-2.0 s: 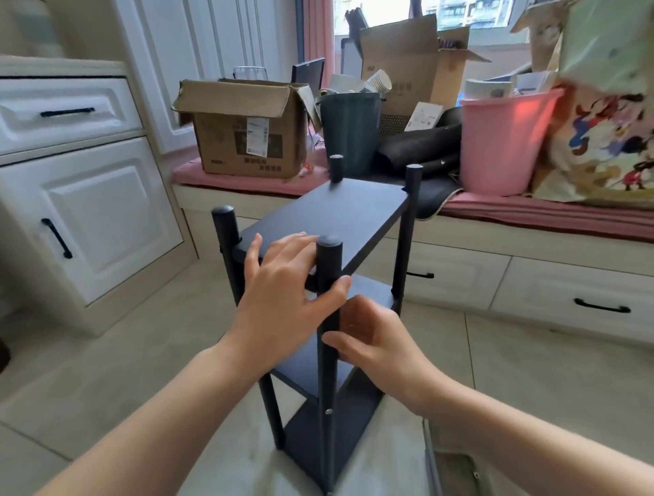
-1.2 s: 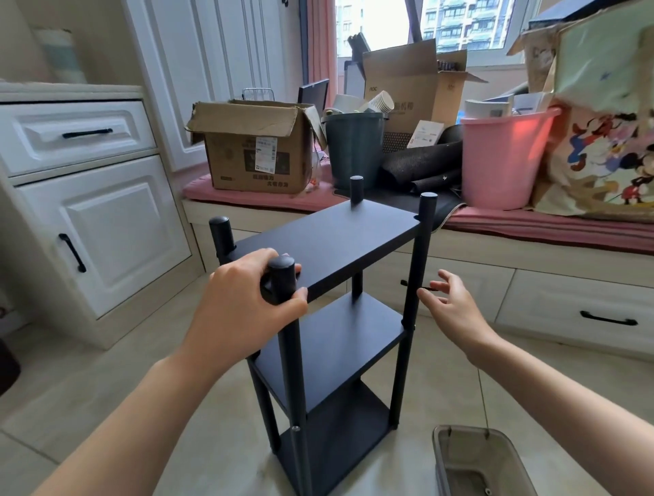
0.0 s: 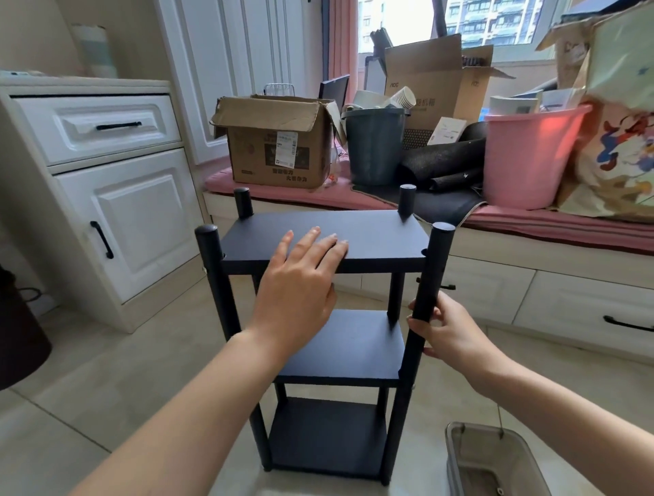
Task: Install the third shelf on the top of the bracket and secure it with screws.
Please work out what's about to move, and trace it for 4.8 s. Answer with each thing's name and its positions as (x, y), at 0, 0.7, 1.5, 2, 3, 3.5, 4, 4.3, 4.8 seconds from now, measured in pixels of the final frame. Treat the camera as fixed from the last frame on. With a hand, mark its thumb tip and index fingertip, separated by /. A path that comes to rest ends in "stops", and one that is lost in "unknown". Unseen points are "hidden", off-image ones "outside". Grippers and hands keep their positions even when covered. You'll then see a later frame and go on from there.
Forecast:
black three-tier shelf rack: (332, 343) (349, 330) (345, 332) (330, 335) (327, 328) (344, 338) (357, 341) (357, 339) (364, 342)
left hand: (324, 287)/(339, 245) (332, 261)/(332, 207) (392, 248)/(398, 250) (377, 251)/(379, 252) (337, 257)/(340, 245) (377, 261)/(398, 238) (400, 270)/(415, 250) (401, 271)/(414, 248) (467, 304)/(424, 239)
right hand: (412, 319)/(409, 310) (399, 330)/(403, 321) (376, 340)/(394, 336) (368, 330)/(375, 329) (352, 319)/(362, 321) (388, 321)/(405, 338) (414, 324)/(435, 331) (416, 325)/(428, 324) (419, 326)/(428, 334)

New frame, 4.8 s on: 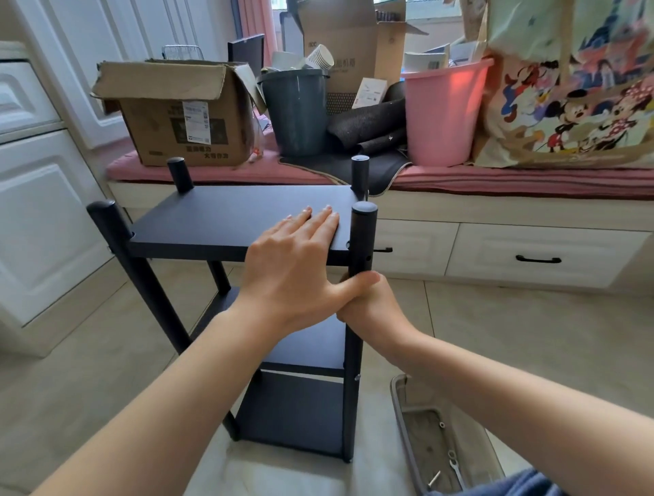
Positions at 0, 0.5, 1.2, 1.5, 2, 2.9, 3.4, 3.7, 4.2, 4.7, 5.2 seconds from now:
black three-tier shelf rack: (281, 325) (285, 325) (324, 320) (329, 317) (328, 316) (333, 307) (305, 321) (291, 327) (278, 327) stops
silver screw: (434, 478) (434, 478) (434, 478) (434, 478) (434, 478) (409, 424) (393, 389) (407, 287) (406, 258) (395, 260) (385, 259)
left hand: (375, 269)/(333, 206) (386, 263)/(338, 215) (387, 253)/(353, 224) (386, 253)/(354, 228) (388, 251)/(358, 229) (388, 250)/(357, 231) (388, 255)/(361, 225) (388, 257)/(357, 223) (380, 262)/(348, 223) (379, 267)/(346, 223) (381, 267)/(349, 223)
right hand: (341, 297)/(347, 304) (354, 333)/(354, 305) (424, 423)/(425, 414) (391, 433)/(409, 444) (392, 430)/(390, 427) (400, 409)/(398, 409) (391, 381)/(389, 380) (397, 278)/(402, 282) (406, 283)/(415, 271) (399, 282)/(408, 268) (387, 271)/(395, 262)

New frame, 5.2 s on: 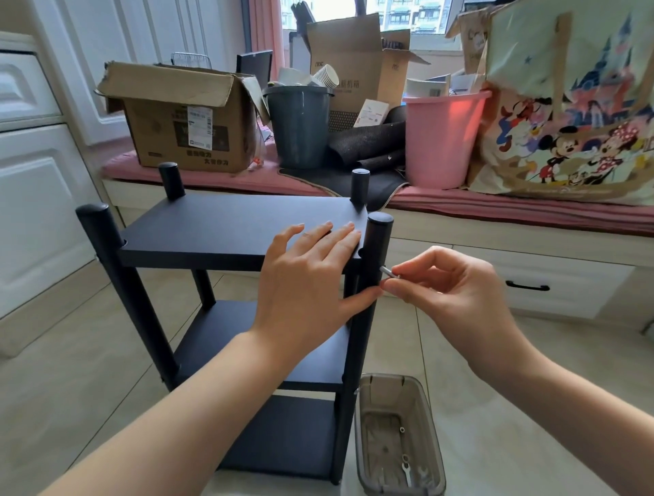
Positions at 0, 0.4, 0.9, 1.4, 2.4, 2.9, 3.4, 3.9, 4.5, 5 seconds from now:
black three-tier shelf rack: (266, 340) (262, 341) (258, 342) (260, 341) (263, 341) (266, 336) (269, 331) (280, 330) (297, 333) (328, 327)
silver screw: (387, 272) (375, 272) (373, 271) (372, 271) hidden hidden hidden hidden hidden hidden
left hand: (378, 282)/(347, 235) (379, 280)/(349, 237) (377, 281)/(348, 235) (375, 282)/(346, 234) (386, 272)/(349, 235) (389, 255)/(352, 239) (380, 256)/(351, 242) (385, 255)/(348, 233) (388, 250)/(355, 232) (385, 245)/(357, 235)
right hand: (385, 286)/(394, 277) (377, 277)/(387, 273) (372, 275)/(387, 272) (378, 275)/(381, 268) (381, 267)/(380, 273) (382, 233)/(358, 255) (355, 229)/(353, 241) (395, 253)/(370, 268) (401, 356)/(398, 366) (398, 418)/(395, 420)

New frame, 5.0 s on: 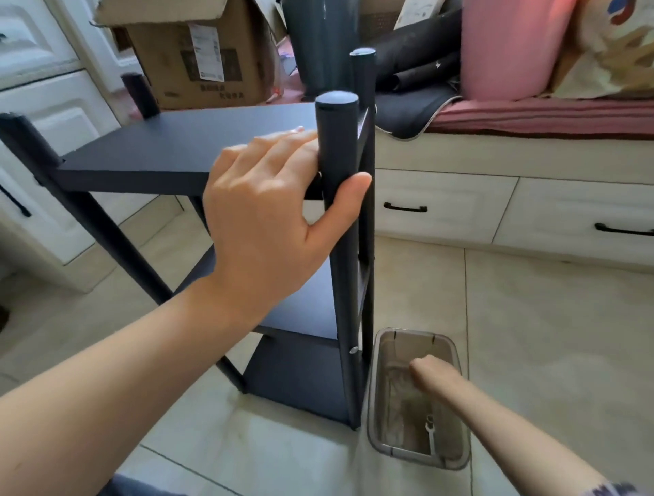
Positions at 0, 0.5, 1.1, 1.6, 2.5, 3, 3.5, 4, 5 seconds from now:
black three-tier shelf rack: (274, 281) (296, 270) (285, 279) (255, 296) (168, 246) (63, 265) (25, 339) (138, 327) (167, 340)
left hand: (352, 158)/(325, 150) (357, 156)/(331, 146) (364, 161)/(336, 150) (371, 169)/(339, 146) (165, 73)/(152, 107) outside outside outside (56, 415)/(58, 383)
right hand: (423, 377)/(420, 379) (428, 377)/(424, 378) (406, 355)/(404, 359) (377, 263)/(364, 273) (261, 184)/(258, 197) (159, 160)/(160, 172) (69, 201)/(81, 220) (123, 266)/(121, 278) (122, 347)/(121, 348)

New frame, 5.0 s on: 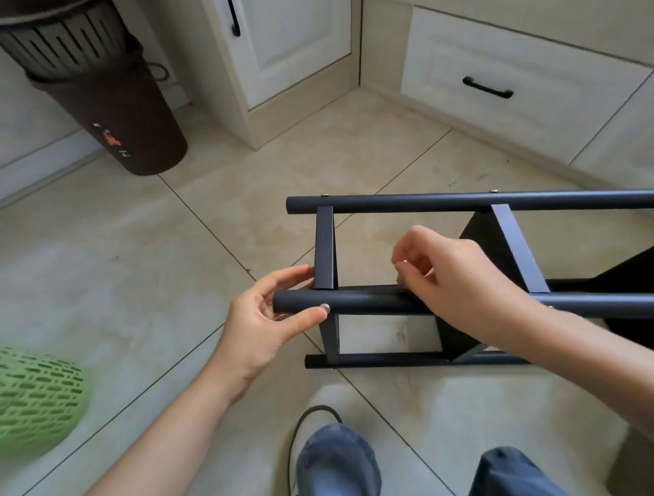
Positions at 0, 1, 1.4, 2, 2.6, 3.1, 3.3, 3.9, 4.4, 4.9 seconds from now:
black three-tier shelf rack: (485, 286) (486, 273) (481, 271) (480, 269) (487, 278) (494, 285) (496, 284) (496, 280) (495, 278) (497, 272)
silver screw: (325, 308) hidden hidden (326, 327) (329, 340) stops
left hand: (324, 317)/(312, 270) (331, 339)/(331, 283) (330, 342)/(327, 292) (330, 347)/(346, 249) (328, 321)/(320, 207) (304, 374)/(343, 233) (308, 377)/(342, 238) (311, 356)/(337, 250) (359, 255)/(325, 204) (353, 222)/(317, 190)
right hand: (399, 261)/(396, 262) (341, 302)/(342, 322) (340, 306)/(330, 322) (335, 318)/(350, 327) (329, 353)/(340, 336) (328, 348)/(343, 327) (327, 348)/(335, 328) (314, 349)/(335, 325) (317, 340)/(342, 323) (319, 332)/(348, 317)

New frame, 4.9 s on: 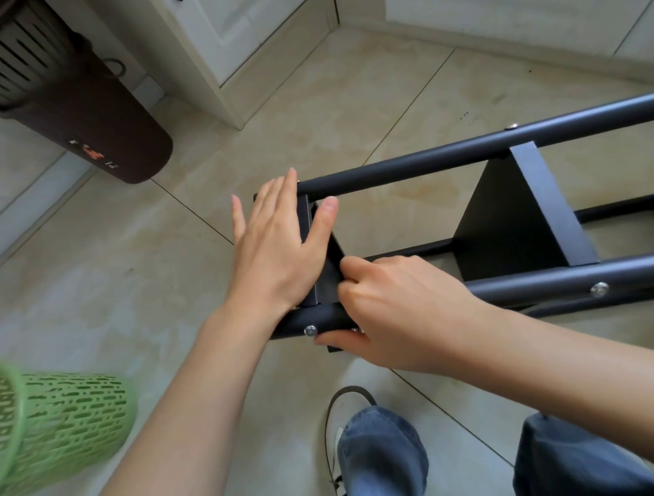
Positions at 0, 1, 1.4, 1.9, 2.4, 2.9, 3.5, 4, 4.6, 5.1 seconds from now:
black three-tier shelf rack: (521, 225) (517, 216) (516, 216) (516, 215) (514, 212) (520, 213) (511, 211) (493, 212) stops
left hand: (329, 197)/(288, 164) (310, 351)/(345, 214) (306, 352)/(333, 251) (314, 363)/(310, 265) (319, 362)/(318, 267) (326, 356)/(330, 258) (322, 355)/(318, 264) (321, 355)/(323, 267) stops
right hand: (309, 336)/(347, 307) (313, 340)/(350, 309) (307, 330)/(353, 316) (303, 336)/(365, 315) (345, 331)/(359, 320) (342, 336)/(359, 322) (361, 293)/(341, 294) (323, 289)/(325, 288) (319, 301)/(316, 299) (320, 303)/(326, 304)

